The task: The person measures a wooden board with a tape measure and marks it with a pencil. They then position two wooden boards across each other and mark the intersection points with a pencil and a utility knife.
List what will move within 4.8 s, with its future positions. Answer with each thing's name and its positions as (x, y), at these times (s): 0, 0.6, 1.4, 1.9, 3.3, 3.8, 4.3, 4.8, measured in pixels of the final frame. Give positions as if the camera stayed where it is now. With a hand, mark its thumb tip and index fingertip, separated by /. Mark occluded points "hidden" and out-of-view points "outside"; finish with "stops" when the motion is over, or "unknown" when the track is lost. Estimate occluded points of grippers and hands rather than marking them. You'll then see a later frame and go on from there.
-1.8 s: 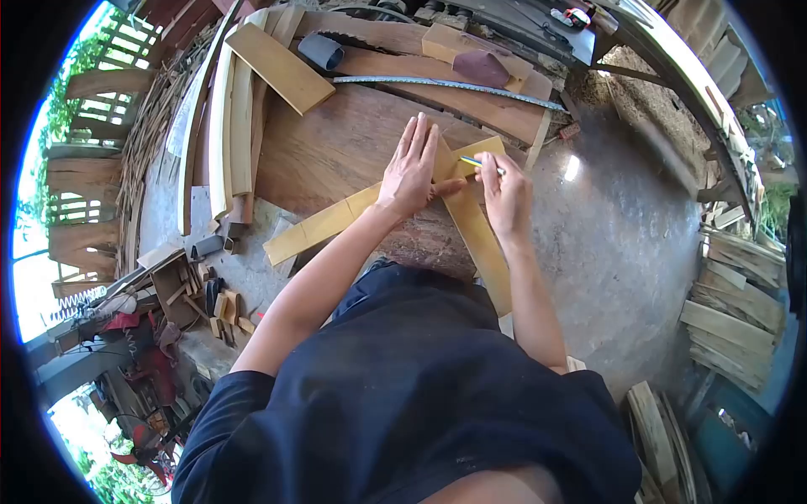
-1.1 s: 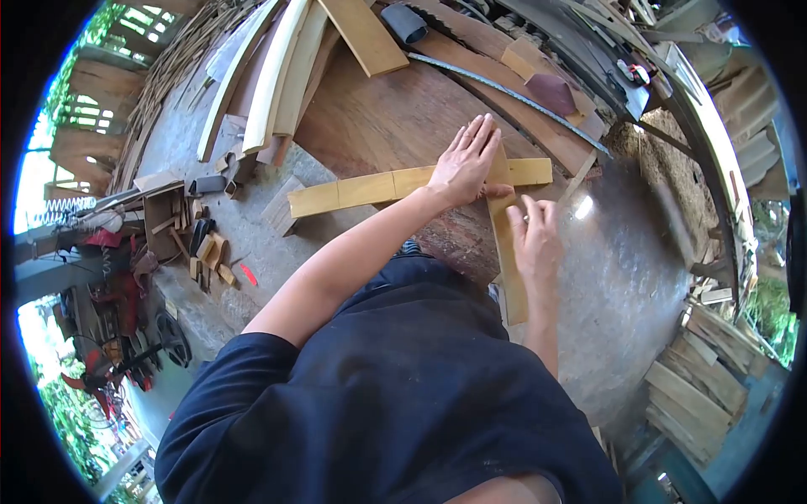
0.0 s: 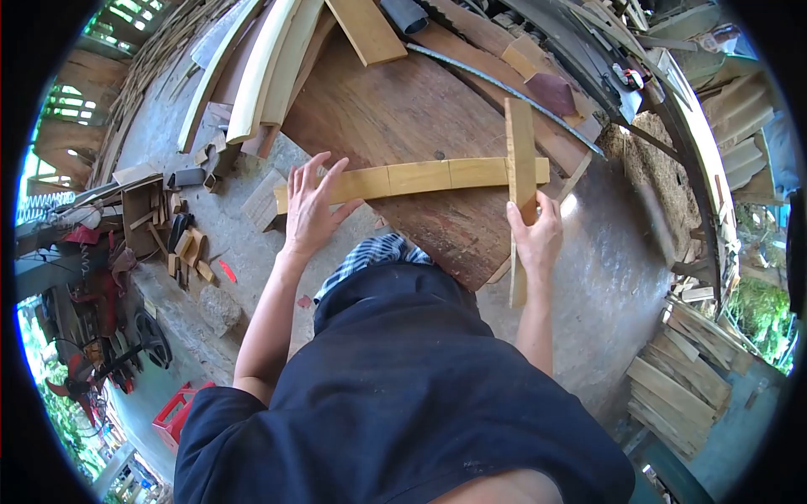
long yellow wooden board: (419, 178) (404, 180) (418, 180) (428, 140) stops
shorter yellow wooden board: (522, 197) (494, 188) (487, 185) (456, 192) (457, 202) stops
measuring tape strip: (511, 91) (511, 91) (511, 91) (511, 91) (457, 130) (440, 149) stops
left hand: (356, 201)/(344, 161) (332, 209)/(335, 166) (326, 212)/(324, 180) (314, 150)/(314, 138) (313, 166)/(301, 151) (317, 168)/(319, 168) (314, 164)/(320, 167) (323, 163)/(319, 165)
right hand: (511, 205)/(534, 193) (484, 200)/(509, 183) (477, 201)/(503, 180) (469, 221)/(483, 187) (474, 140)/(452, 122) (443, 166)/(419, 146) (443, 168)/(420, 148) (439, 162)/(421, 147)

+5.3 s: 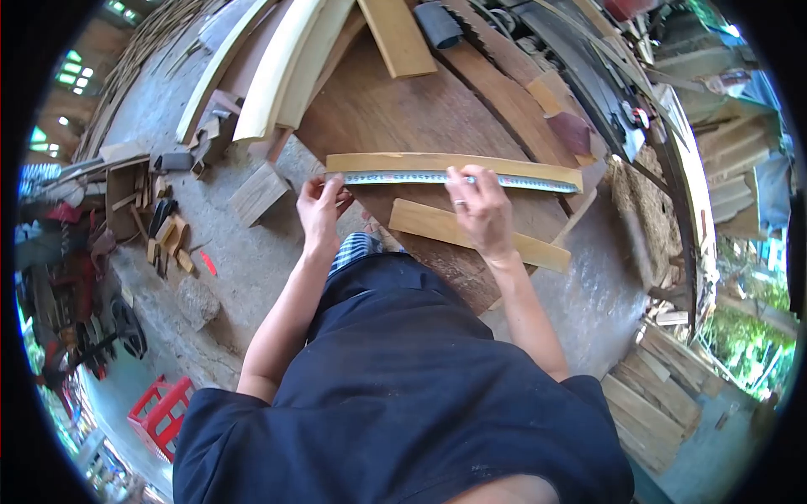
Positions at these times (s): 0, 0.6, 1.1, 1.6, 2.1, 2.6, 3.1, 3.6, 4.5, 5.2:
striped pencil: hidden (420, 169) (416, 171) (418, 167) (436, 166) (503, 176) (491, 174) (484, 173) stops
right hand: (448, 190)/(447, 175) (407, 163)/(408, 165) (404, 162)/(406, 166) (404, 159)/(405, 164) (424, 160)/(423, 156) (503, 159)/(490, 169) (486, 160)/(474, 169) (475, 161)/(471, 167) stops

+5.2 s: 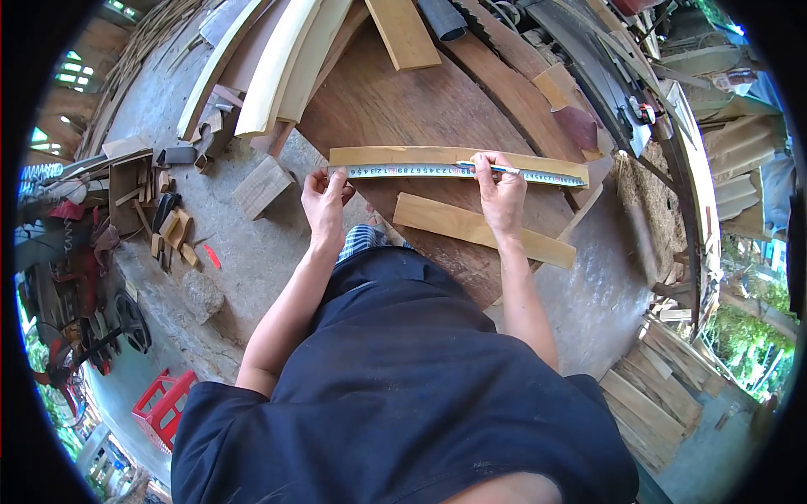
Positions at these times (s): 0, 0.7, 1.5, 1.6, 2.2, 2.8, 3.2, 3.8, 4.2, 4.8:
measuring tape strip: (458, 171) (431, 161) stops
striped pencil: (489, 166) (539, 176) (513, 161) (516, 162) (510, 161) (509, 160) (509, 158) (561, 169) stops
left hand: (340, 169)/(334, 170) (301, 164)/(297, 169) stops
right hand: (477, 156)/(475, 158) (537, 162)/(524, 158) (508, 147)/(495, 150) (512, 147)/(496, 152) (501, 149)/(492, 152) (500, 149)/(493, 150) (498, 148)/(492, 147) (560, 154)/(548, 155) (551, 154)/(543, 157) (550, 154)/(544, 159)

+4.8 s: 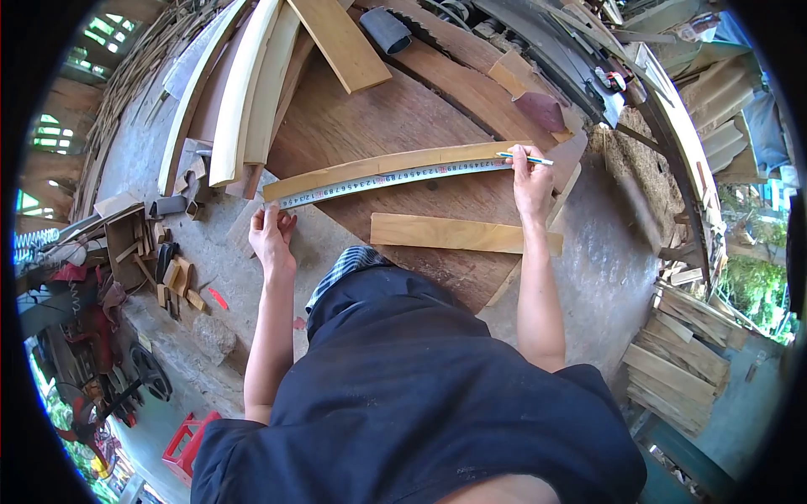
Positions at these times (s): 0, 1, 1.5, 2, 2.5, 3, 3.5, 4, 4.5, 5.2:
shorter yellow wooden board: (468, 234) (468, 234) (468, 234) (468, 234) (468, 234) (468, 234) (468, 234) (469, 232) (463, 245) (445, 228)
measuring tape strip: (401, 176) (400, 177) (401, 176) (399, 178) (495, 97) (501, 107) (511, 112) stops
striped pencil: (525, 157) (525, 156) (532, 156) (507, 171) (566, 173) (570, 175) (521, 203) (507, 241) (513, 257) (487, 227)
left hand: (272, 201)/(271, 206) (273, 202)/(271, 207) (273, 201)/(272, 206) (267, 201)/(273, 207) (279, 222)/(286, 219) (280, 232)/(284, 227) (258, 216)/(270, 207) (270, 200)/(272, 190) (287, 201)/(289, 190) (293, 195)/(288, 177)
right hand: (516, 145)/(511, 151) (513, 144)/(511, 150) (523, 144)/(515, 142) (494, 171)/(493, 165) (565, 161)/(565, 159) (568, 168)/(569, 165) (503, 202)/(508, 185) (483, 260)/(499, 223) (482, 274)/(497, 246) (459, 254)/(473, 219)

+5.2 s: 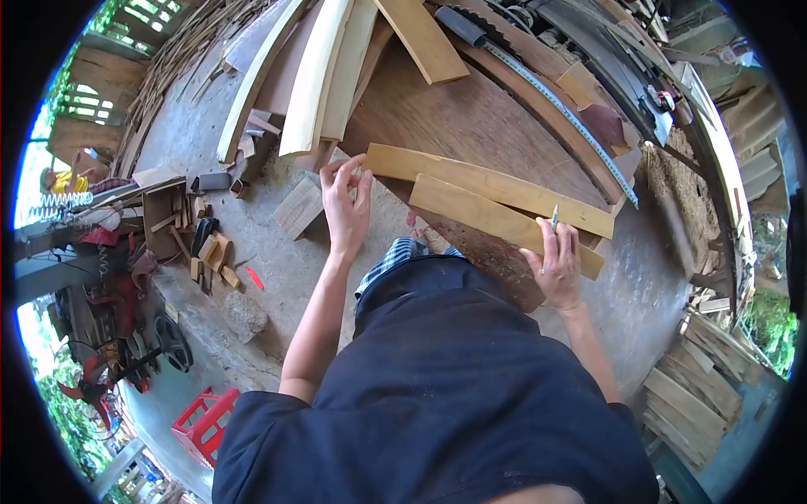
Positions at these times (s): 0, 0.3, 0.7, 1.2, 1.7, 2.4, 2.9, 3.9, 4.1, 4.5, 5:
shorter yellow wooden board: (509, 226) (465, 217) (391, 204) (415, 227) (446, 203) (444, 203) stops
striped pencil: (554, 227) (517, 216) (537, 194) (554, 217) (483, 259) (476, 265) (475, 253) stops
left hand: (369, 174)/(365, 156) (396, 191)/(390, 171) (363, 162)/(361, 152) (420, 173)/(420, 165) (442, 162)/(425, 127) (450, 133)/(448, 99) (456, 133)/(457, 99) (446, 206)/(461, 118) stops
right hand: (524, 250)/(542, 217) (484, 245)/(506, 209) (515, 211)/(531, 172) (537, 228)/(545, 200) (450, 267)/(486, 244) (457, 271)/(480, 247) (442, 263)/(479, 238) (442, 262)/(475, 241) stops

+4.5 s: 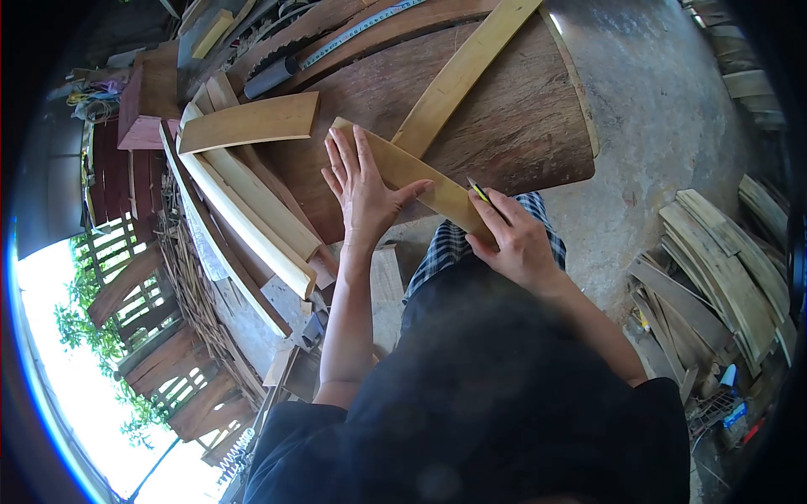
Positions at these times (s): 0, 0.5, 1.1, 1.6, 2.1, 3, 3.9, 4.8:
striped pencil: (488, 202) (487, 203) (509, 175) (455, 138) (425, 142) (417, 144) (423, 150) (416, 144)
right hand: (475, 235)/(476, 192) (473, 237)/(473, 192) (487, 214)/(492, 151) (443, 121)/(426, 142) (405, 140)/(406, 136) (401, 144)/(399, 138) (403, 148)/(403, 142) (400, 144)/(398, 136)

